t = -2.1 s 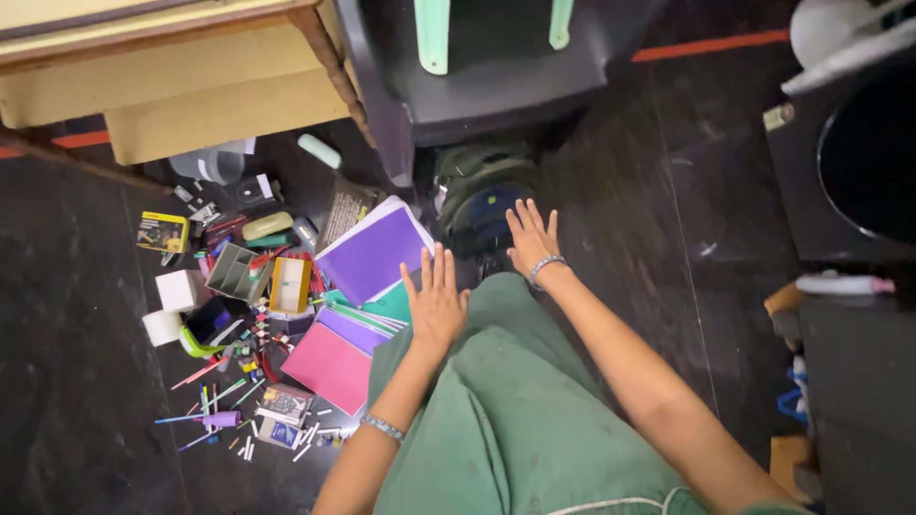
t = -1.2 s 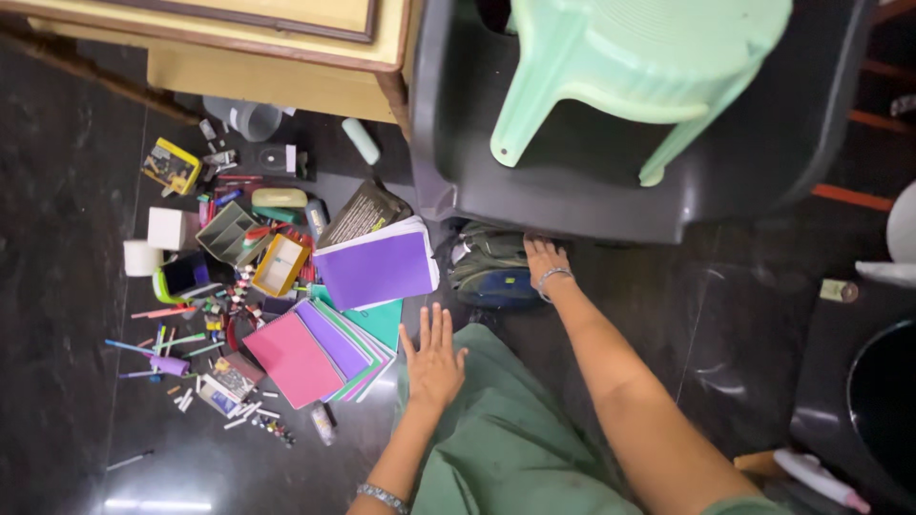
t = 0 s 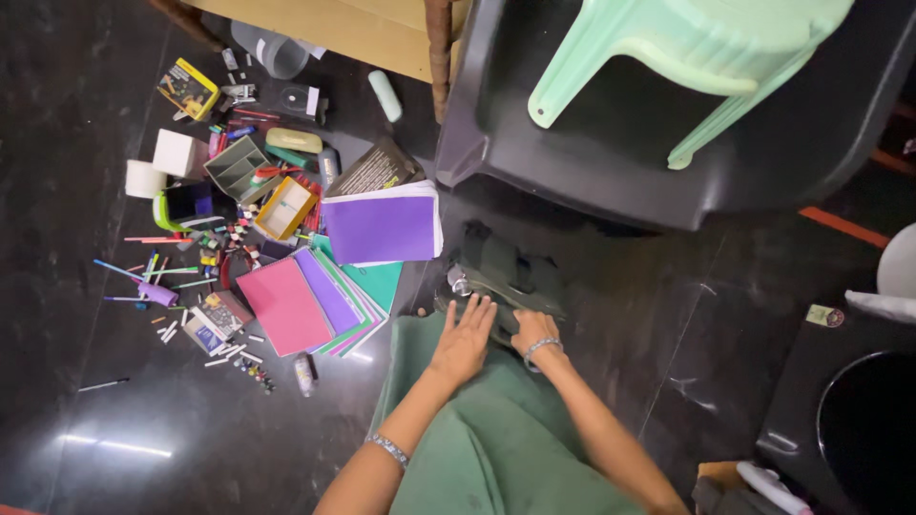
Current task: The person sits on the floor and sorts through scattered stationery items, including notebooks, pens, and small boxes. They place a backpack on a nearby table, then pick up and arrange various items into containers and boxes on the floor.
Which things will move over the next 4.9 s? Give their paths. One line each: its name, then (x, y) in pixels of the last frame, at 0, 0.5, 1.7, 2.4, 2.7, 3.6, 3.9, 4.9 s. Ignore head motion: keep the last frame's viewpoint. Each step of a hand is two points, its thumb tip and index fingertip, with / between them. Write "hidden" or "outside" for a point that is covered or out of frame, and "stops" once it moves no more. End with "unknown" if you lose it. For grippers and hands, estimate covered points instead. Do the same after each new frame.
green and blue backpack: (501, 283) (441, 382) outside outside outside outside outside outside
left hand: (480, 350)/(490, 304) (444, 422)/(453, 404) outside outside outside outside outside outside
right hand: (519, 338)/(515, 317) (472, 421)/(462, 410) outside outside outside outside outside outside

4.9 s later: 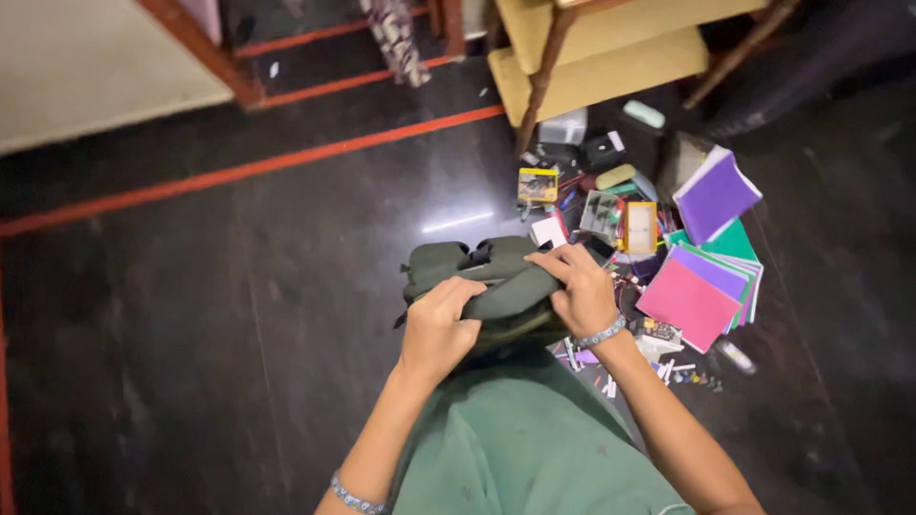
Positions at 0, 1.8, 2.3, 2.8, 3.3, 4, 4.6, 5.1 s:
green and blue backpack: (484, 293) outside outside outside outside outside outside outside
left hand: (467, 316)/(479, 289) outside outside outside outside outside outside outside

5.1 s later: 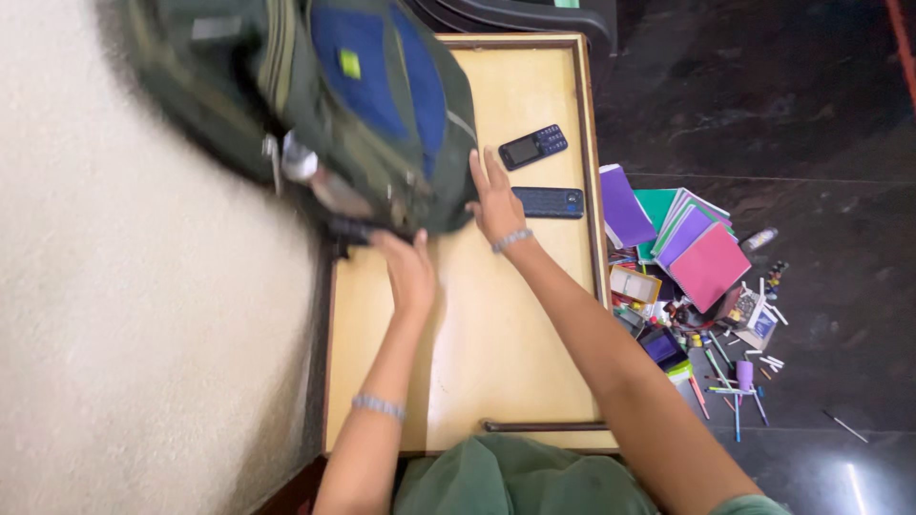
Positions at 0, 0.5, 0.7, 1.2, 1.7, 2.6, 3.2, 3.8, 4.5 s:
green and blue backpack: (322, 107) (398, 134) (398, 134) (398, 134) (398, 134) (398, 134) (398, 134) (398, 134) hidden
blue keypad phone: (548, 203) (548, 203) (541, 203) (502, 229) (481, 254) (529, 177) (533, 152) (536, 160) hidden
black keypad phone: (532, 146) (532, 146) (532, 146) (532, 146) (532, 146) (526, 128) (521, 125) (521, 125) hidden
left hand: (420, 234)/(371, 229) (402, 223)/(367, 194) (441, 284)/(413, 244) (482, 272)/(466, 227) (479, 260)/(476, 256) (523, 186)/(525, 194) (535, 230)/(521, 210) (541, 336)/(511, 303) (596, 395)/(573, 360)
right hand: (466, 221)/(473, 154) (516, 224)/(516, 185) (549, 226)/(564, 177) (508, 238)/(513, 217) (510, 220)/(509, 189) (550, 146)/(564, 108) (540, 184)/(565, 133) (548, 331)/(558, 285) (572, 335)/(589, 296)

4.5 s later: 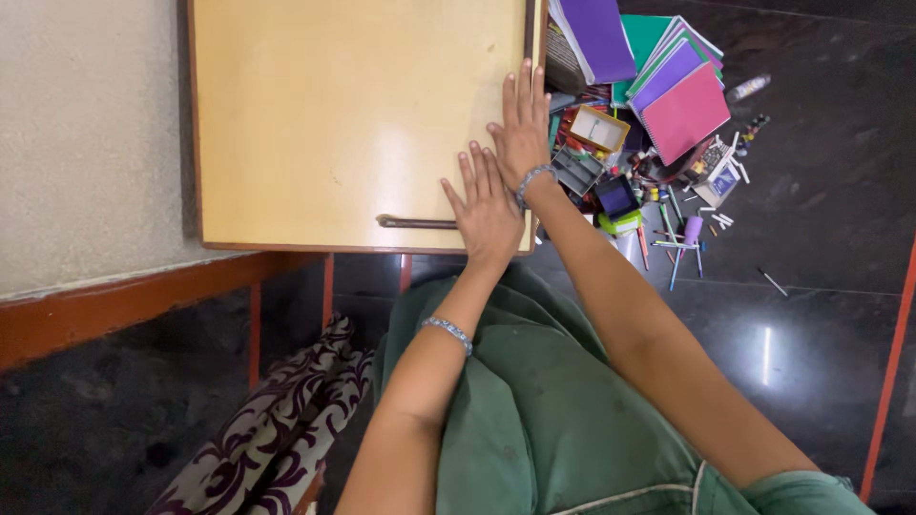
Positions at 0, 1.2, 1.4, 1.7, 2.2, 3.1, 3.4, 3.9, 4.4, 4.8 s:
white round plastic jar: (599, 253) (599, 253) (609, 254) (618, 267) (669, 271) (669, 271) (676, 269) (664, 214) (665, 221) (674, 208)
left hand: (508, 192)/(485, 150) (492, 192)/(496, 159) (490, 192)/(496, 160) (498, 193)/(500, 162) (509, 195)/(510, 160) (631, 298)/(608, 270) (604, 292)/(582, 265) (614, 259)/(612, 237) (615, 244)/(608, 237) (627, 231)/(621, 228)
right hand: (492, 127)/(513, 73) (601, 252)/(612, 213) (632, 263)/(638, 235) (651, 294)/(653, 267) (671, 325)/(668, 303) (661, 320)/(682, 320) (644, 312)/(683, 310) (643, 231)/(683, 224) (639, 255)/(653, 242) (664, 225)/(673, 212)

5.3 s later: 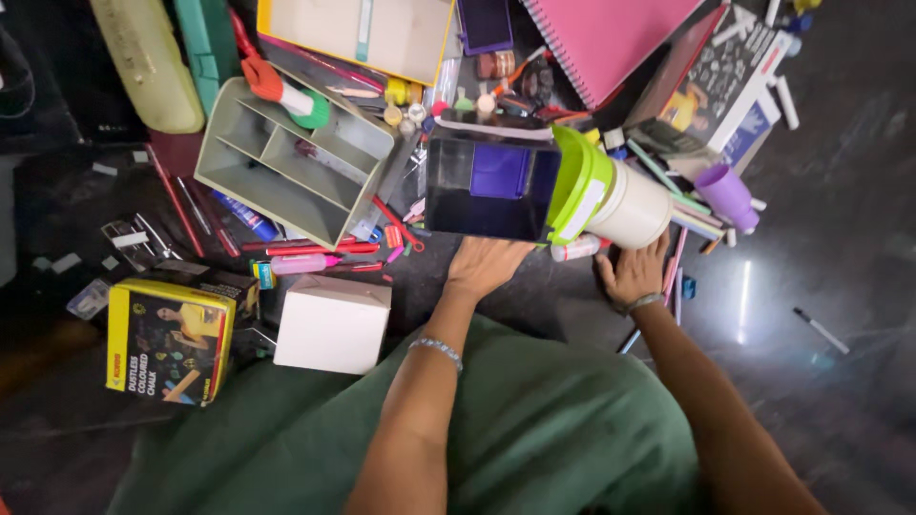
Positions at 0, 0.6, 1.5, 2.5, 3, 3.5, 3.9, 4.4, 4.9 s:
white rectangular plastic box: (332, 325) (332, 325) (332, 325) (322, 369) (355, 361) (338, 345) (328, 383) (331, 452) (346, 339)
left hand: (528, 250)/(529, 237) (521, 247)/(527, 232) (435, 273)/(433, 256) (370, 393)/(289, 406) (355, 424)/(300, 404) outside outside outside (352, 400)/(303, 364)
right hand: (596, 257)/(621, 222) (605, 258)/(625, 224) (605, 240)/(633, 206) (418, 276)/(411, 253) (367, 366)/(333, 321) (382, 352)/(347, 334) (383, 387)/(349, 372) (392, 443)/(352, 444) (396, 345)/(364, 332)

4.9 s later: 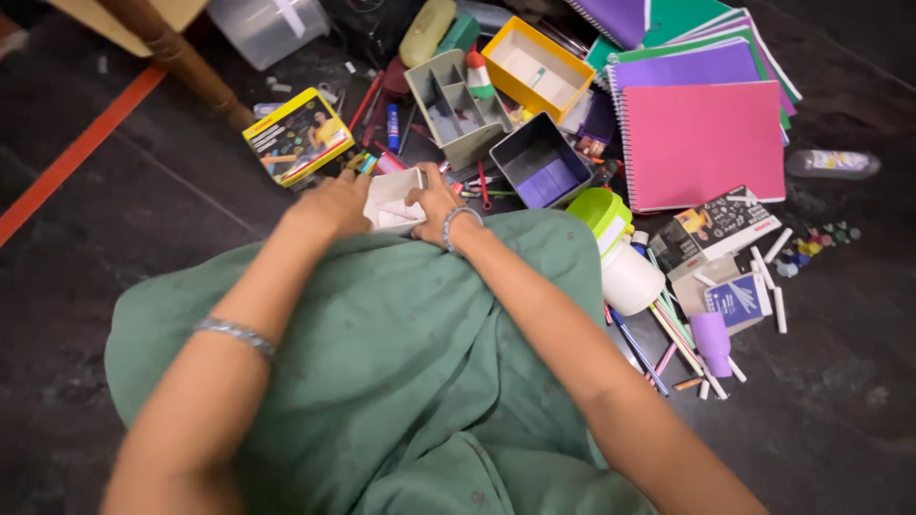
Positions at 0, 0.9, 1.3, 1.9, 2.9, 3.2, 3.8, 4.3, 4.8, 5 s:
white rectangular plastic box: (395, 200) (373, 208) (373, 208) (373, 208) (373, 208) (383, 204) (379, 217) stops
yellow and black chalk box: (298, 137) (296, 134) (312, 139) (343, 127) (216, 156) (218, 164) (216, 164) (214, 156) (218, 149) (218, 149)
left hand: (367, 229)/(364, 183) (267, 150)/(240, 132) (292, 161)/(275, 153) (319, 143)/(305, 125) (212, 168)/(224, 175) (224, 181)/(221, 193) (344, 195)/(327, 165) (278, 184)/(182, 152) (364, 170)/(331, 131) (390, 184)/(377, 151)
right hand: (417, 235)/(409, 204) (392, 190)/(394, 183) (353, 160)/(355, 133) (379, 150)/(387, 142) (362, 189)/(355, 160) (401, 184)/(392, 175) (378, 197)/(392, 194) (378, 181)/(392, 159) (387, 162)/(402, 144) (402, 151)/(421, 136)

